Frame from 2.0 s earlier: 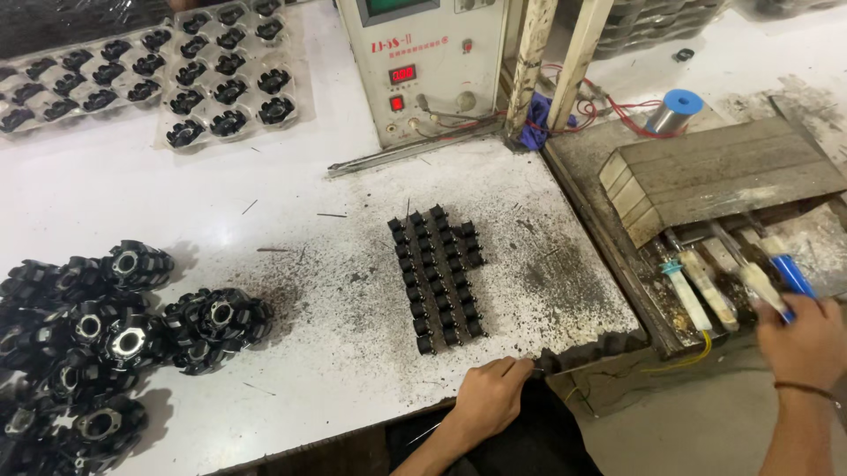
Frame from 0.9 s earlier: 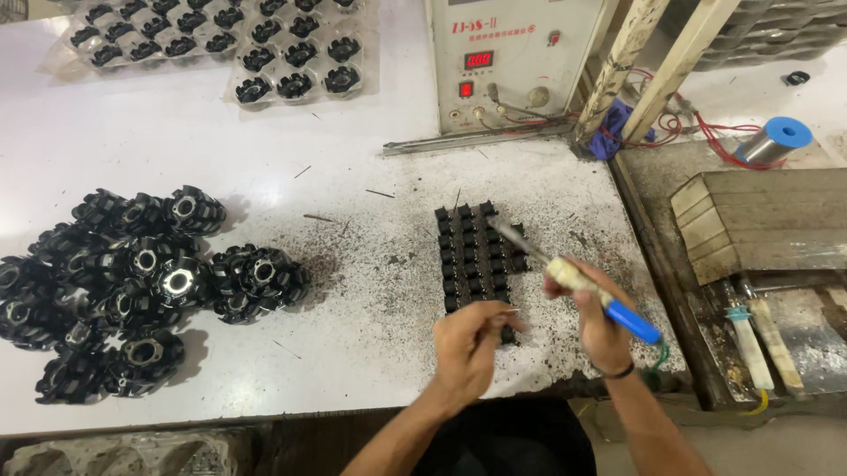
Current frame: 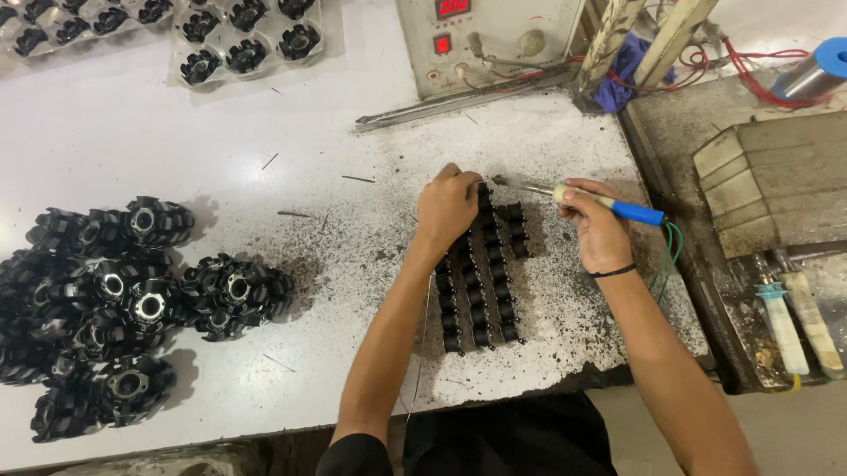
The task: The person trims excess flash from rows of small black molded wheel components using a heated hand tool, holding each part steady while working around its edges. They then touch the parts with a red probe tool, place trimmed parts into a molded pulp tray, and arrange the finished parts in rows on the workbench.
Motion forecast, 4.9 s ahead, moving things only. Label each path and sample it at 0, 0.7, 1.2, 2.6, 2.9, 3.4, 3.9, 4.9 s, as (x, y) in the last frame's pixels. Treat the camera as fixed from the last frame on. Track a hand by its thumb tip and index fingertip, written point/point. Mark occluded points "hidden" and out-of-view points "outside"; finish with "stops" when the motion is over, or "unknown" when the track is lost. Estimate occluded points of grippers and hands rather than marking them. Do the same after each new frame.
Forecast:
soldering iron with blue and cream handle: (569, 196) (552, 208) (544, 213) (551, 205) (554, 224) (545, 229) (544, 231) (558, 246)
thin solder wire: (426, 304) (406, 371) (397, 377) (395, 376) (395, 379) (395, 382) (394, 385) (386, 386)
left hand: (472, 185)/(477, 181) (468, 194)/(473, 190) (460, 195)/(464, 195) (460, 187)/(459, 186) (460, 210)/(462, 206) (464, 215)/(465, 213) (459, 219)/(461, 215) (449, 223)/(451, 216)
right hand: (570, 194)/(568, 184) (555, 209)/(554, 199) (547, 214)/(545, 202) (555, 208)/(554, 196) (560, 221)/(558, 211) (551, 227)/(547, 216) (552, 229)/(550, 217) (564, 245)/(561, 232)

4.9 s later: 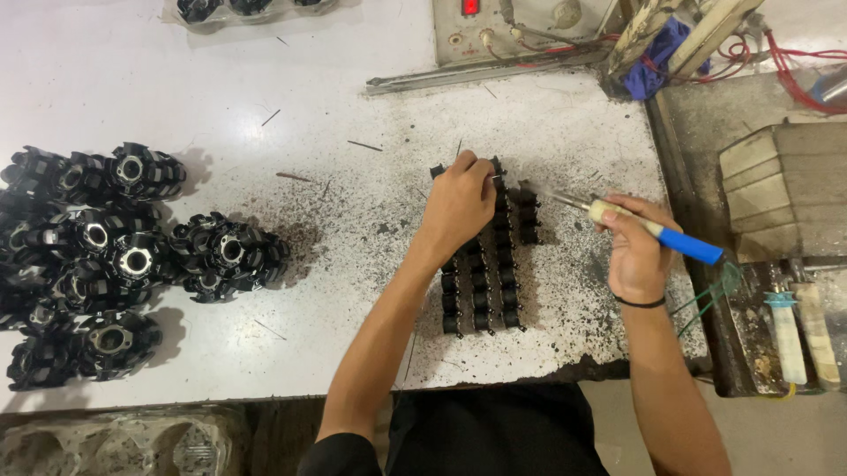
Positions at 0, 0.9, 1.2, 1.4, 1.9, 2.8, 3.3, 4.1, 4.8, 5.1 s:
soldering iron with blue and cream handle: (603, 212) (564, 228) (562, 226) (560, 227) (559, 228) (557, 266) (543, 261) (543, 257) (535, 259) (562, 274)
thin solder wire: (413, 344) (401, 361) (396, 359) (396, 360) (398, 356) hidden hidden hidden hidden (379, 364)
left hand: (489, 181)/(492, 174) (480, 202)/(481, 204) (475, 205)/(476, 203) (472, 205)/(477, 204) (473, 202)/(475, 199) (464, 223)/(471, 216) (468, 224)/(472, 220) (462, 225)/(466, 222) (458, 224)/(464, 222) (448, 232)/(451, 226)
right hand: (610, 211)/(608, 197) (574, 229)/(570, 216) (570, 227)/(569, 216) (569, 229)/(567, 216) (568, 228)/(565, 216) (563, 273)/(564, 256) (549, 263)/(549, 249) (552, 260)/(551, 248) (543, 263)/(542, 249) (583, 284)/(566, 262)

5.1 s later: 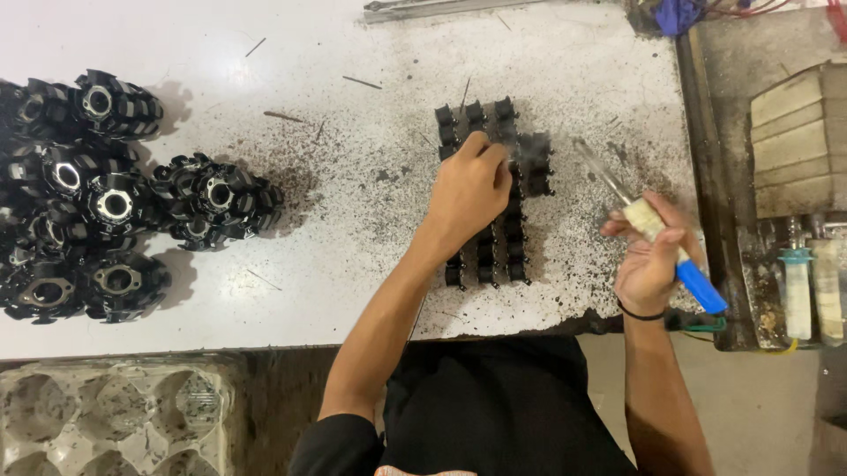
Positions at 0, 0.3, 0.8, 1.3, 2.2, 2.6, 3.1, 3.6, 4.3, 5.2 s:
soldering iron with blue and cream handle: (641, 216) (605, 245) (595, 235) (602, 237) (621, 241) (599, 257) (596, 257) (604, 259) (593, 263) (608, 296)
thin solder wire: (418, 315) hidden hidden hidden hidden (514, 207) hidden hidden hidden (507, 246)
left hand: (501, 167)/(504, 159) (505, 189)/(515, 181) (506, 190)/(512, 187) (502, 195)/(510, 188) (501, 185)/(500, 179) (504, 216)/(511, 208) (502, 218)/(509, 205) (499, 222)/(504, 217) (494, 220)/(499, 213) (495, 255)/(504, 243)
right hand: (668, 227)/(646, 202) (613, 246)/(608, 230) (607, 237)/(597, 219) (614, 237)/(603, 220) (634, 244)/(623, 225) (613, 261)/(603, 243) (611, 260)/(600, 242) (617, 262)/(606, 244) (611, 265)/(599, 247) (627, 300)/(613, 280)

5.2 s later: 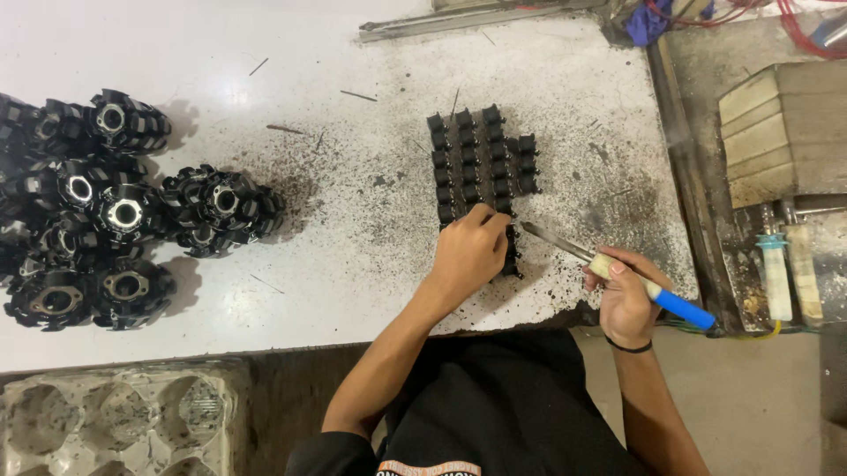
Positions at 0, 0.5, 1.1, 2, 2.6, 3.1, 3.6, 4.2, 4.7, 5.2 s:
soldering iron with blue and cream handle: (603, 266) (592, 260) (592, 264) (596, 263) (594, 263) (610, 284) (606, 284) (598, 292) stops
thin solder wire: (511, 222) (506, 220) hidden hidden hidden hidden (514, 242) hidden hidden hidden
left hand: (501, 231)/(508, 220) (497, 226)/(501, 216) (505, 232)/(504, 224) (498, 228)/(506, 221) (497, 228)/(501, 220) (497, 249)/(501, 237) (504, 250)/(510, 243) (505, 252)/(511, 244) (503, 257)/(510, 248) (502, 254)/(507, 242)
right hand: (621, 268)/(607, 252) (607, 260)/(594, 245) (607, 263)/(592, 247) (614, 263)/(599, 247) (612, 261)/(598, 247) (626, 283)/(612, 268) (622, 281)/(605, 267) (614, 290)/(601, 275) (624, 292)/(609, 275) (621, 293)/(605, 277)

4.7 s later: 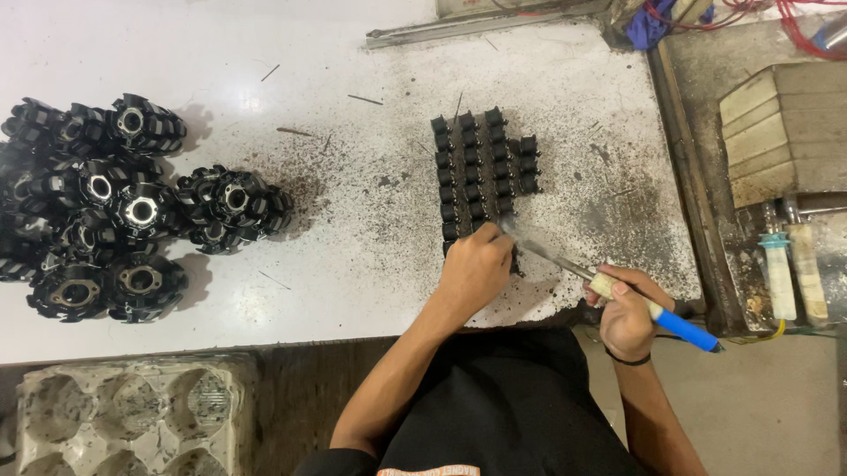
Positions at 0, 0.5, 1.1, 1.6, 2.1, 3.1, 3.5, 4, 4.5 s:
soldering iron with blue and cream handle: (603, 284) (600, 285) (604, 302) (594, 304) (600, 307) (651, 274) (630, 159) (615, 155) (608, 156)
thin solder wire: hidden hidden (515, 257) (510, 259) hidden hidden (422, 278) (423, 288) (419, 288)
left hand: (504, 251)/(510, 242) (503, 248)/(508, 236) (503, 265)/(510, 254) (497, 266)/(502, 261) (498, 269)/(505, 258) (492, 262)/(502, 253) (534, 29)/(543, 22) (525, 128)/(531, 126) (526, 127)/(528, 128)
right hand: (620, 285)/(606, 269) (618, 286)/(603, 271) (620, 303)/(603, 287) (611, 306)/(595, 289) (617, 309)/(602, 292) (668, 275)/(652, 260) (645, 154)/(633, 145) (632, 148)/(619, 143) (623, 149)/(610, 146)

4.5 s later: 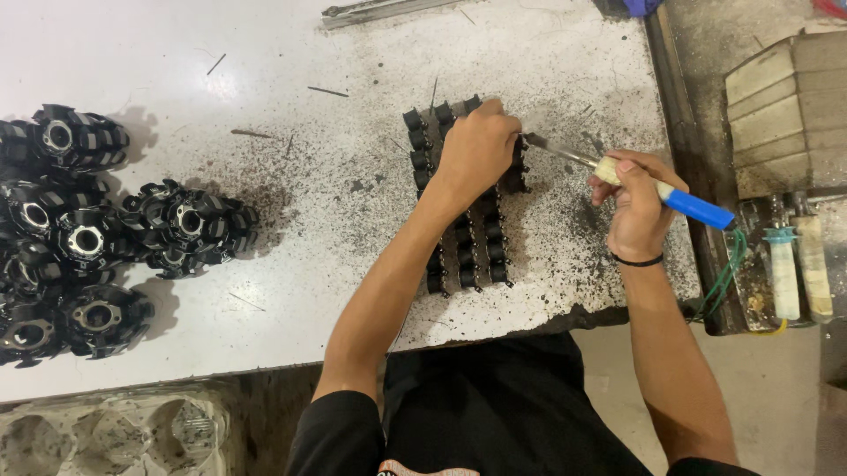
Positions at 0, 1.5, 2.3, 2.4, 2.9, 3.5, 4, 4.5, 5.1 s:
soldering iron with blue and cream handle: (610, 169) (615, 169) (614, 212) (612, 211) (602, 213) (600, 214) (596, 215) (616, 226) (599, 245)
left hand: (514, 133)/(516, 134) (511, 138)/(516, 138) (508, 168)/(516, 161) (510, 168)/(516, 164) (510, 170)/(513, 168) (499, 174)/(505, 170) (499, 173)/(503, 171) (496, 174)/(500, 167) (496, 205)/(503, 197)
right hand: (628, 163)/(612, 156) (634, 165)/(619, 151) (634, 211)/(620, 198) (630, 209)/(616, 195) (623, 208)/(607, 196) (619, 210)/(605, 196) (618, 211)/(604, 198) (636, 225)/(622, 213) (617, 245)/(604, 230)

